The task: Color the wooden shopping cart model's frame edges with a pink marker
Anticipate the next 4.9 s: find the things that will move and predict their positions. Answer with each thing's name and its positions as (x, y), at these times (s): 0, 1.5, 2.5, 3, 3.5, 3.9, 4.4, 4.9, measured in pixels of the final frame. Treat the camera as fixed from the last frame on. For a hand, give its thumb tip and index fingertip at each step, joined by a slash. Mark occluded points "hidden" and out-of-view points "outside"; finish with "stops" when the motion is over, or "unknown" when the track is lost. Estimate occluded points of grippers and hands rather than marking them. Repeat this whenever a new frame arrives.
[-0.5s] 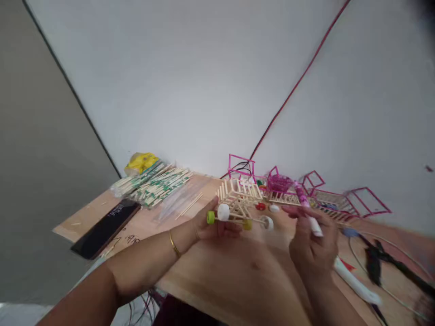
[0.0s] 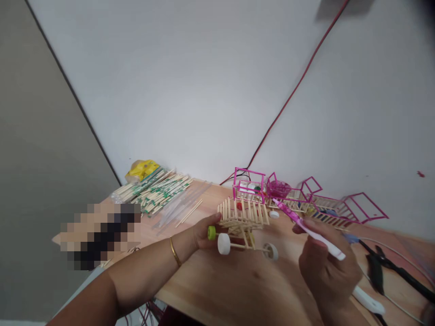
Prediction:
pink marker with white barrel: (311, 231) (284, 214) (284, 213) (287, 215) (281, 215) (277, 215) (282, 214) (283, 214)
right hand: (310, 240)/(300, 224) (275, 210)/(271, 209) stops

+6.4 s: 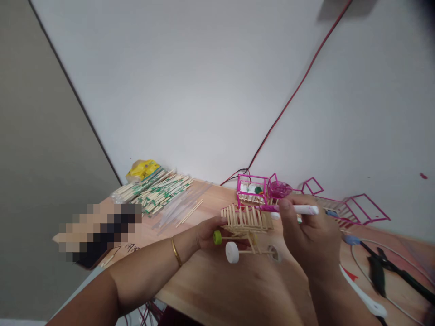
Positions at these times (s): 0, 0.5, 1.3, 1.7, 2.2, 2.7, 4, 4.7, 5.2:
pink marker with white barrel: (289, 209) (299, 208) (294, 207) (289, 208) (292, 207) (299, 208) (296, 208) stops

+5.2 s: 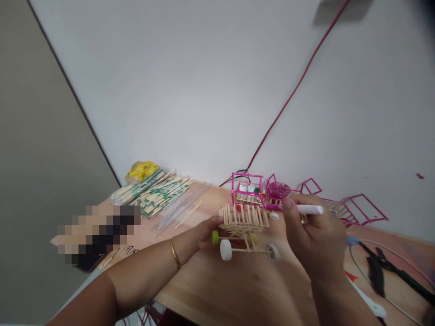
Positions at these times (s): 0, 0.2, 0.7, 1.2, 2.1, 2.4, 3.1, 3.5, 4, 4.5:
pink marker with white barrel: (294, 208) (295, 207) (291, 210) (289, 208) (287, 210) (287, 210) (289, 212) (287, 213) (281, 215) (281, 214)
right hand: (286, 200)/(286, 206) (286, 200)/(285, 205) (284, 202)/(284, 207) (281, 202)/(281, 206) (280, 203)/(281, 208) (279, 203)/(278, 209) (278, 204)/(276, 210) (277, 205)/(277, 210) (273, 207)/(273, 212) (272, 208)/(270, 211)

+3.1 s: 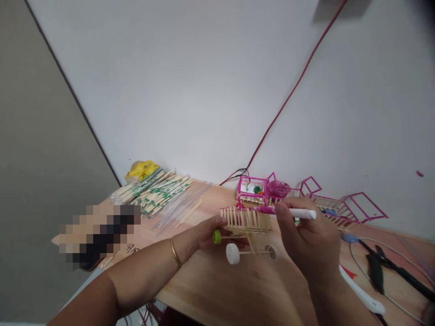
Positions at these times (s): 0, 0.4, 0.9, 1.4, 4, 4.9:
left hand: (228, 222)/(244, 225) (228, 223)/(246, 224) (229, 224)/(247, 223) (229, 224)/(248, 225) (177, 239)/(203, 236) (222, 224)/(243, 228)
right hand: (276, 204)/(275, 209) (275, 205)/(275, 210) (271, 207)/(272, 211) (270, 207)/(268, 211) (278, 209)/(276, 211) (284, 206)/(284, 211)

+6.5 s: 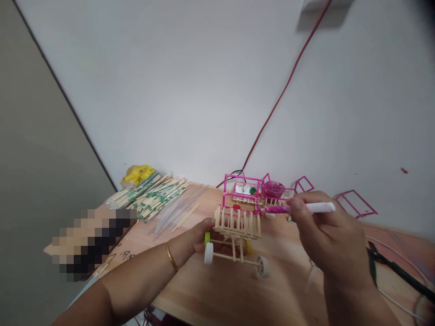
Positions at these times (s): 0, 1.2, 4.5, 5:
pink marker with white barrel: (299, 208) (295, 208) (290, 214) (288, 214)
left hand: (171, 239)/(198, 228) (215, 222)/(240, 228) unknown
right hand: (291, 199)/(291, 204) (288, 204)/(286, 205) (282, 214)/(274, 207) (280, 213)/(273, 207)

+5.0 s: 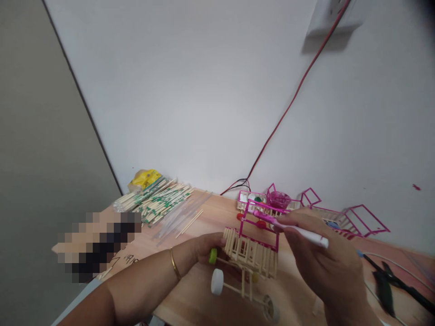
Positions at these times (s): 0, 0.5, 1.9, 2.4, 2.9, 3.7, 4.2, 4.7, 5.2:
wooden shopping cart model with green and white wheels: hidden (246, 237) (245, 239) (241, 225) (236, 223) (255, 245) (249, 239) (252, 241) (252, 242)
pink marker with white barrel: (292, 229) (307, 222) (291, 217) (313, 220) (286, 227) (289, 237) (293, 228) (299, 242) (295, 243)
right hand: (283, 228)/(277, 221) (302, 222)/(297, 214) (285, 217)/(282, 210) (308, 220)/(305, 210) (274, 233)/(277, 221) (277, 240)/(282, 233) (290, 235)/(285, 225) (299, 244)/(291, 236) (293, 241)/(289, 238)

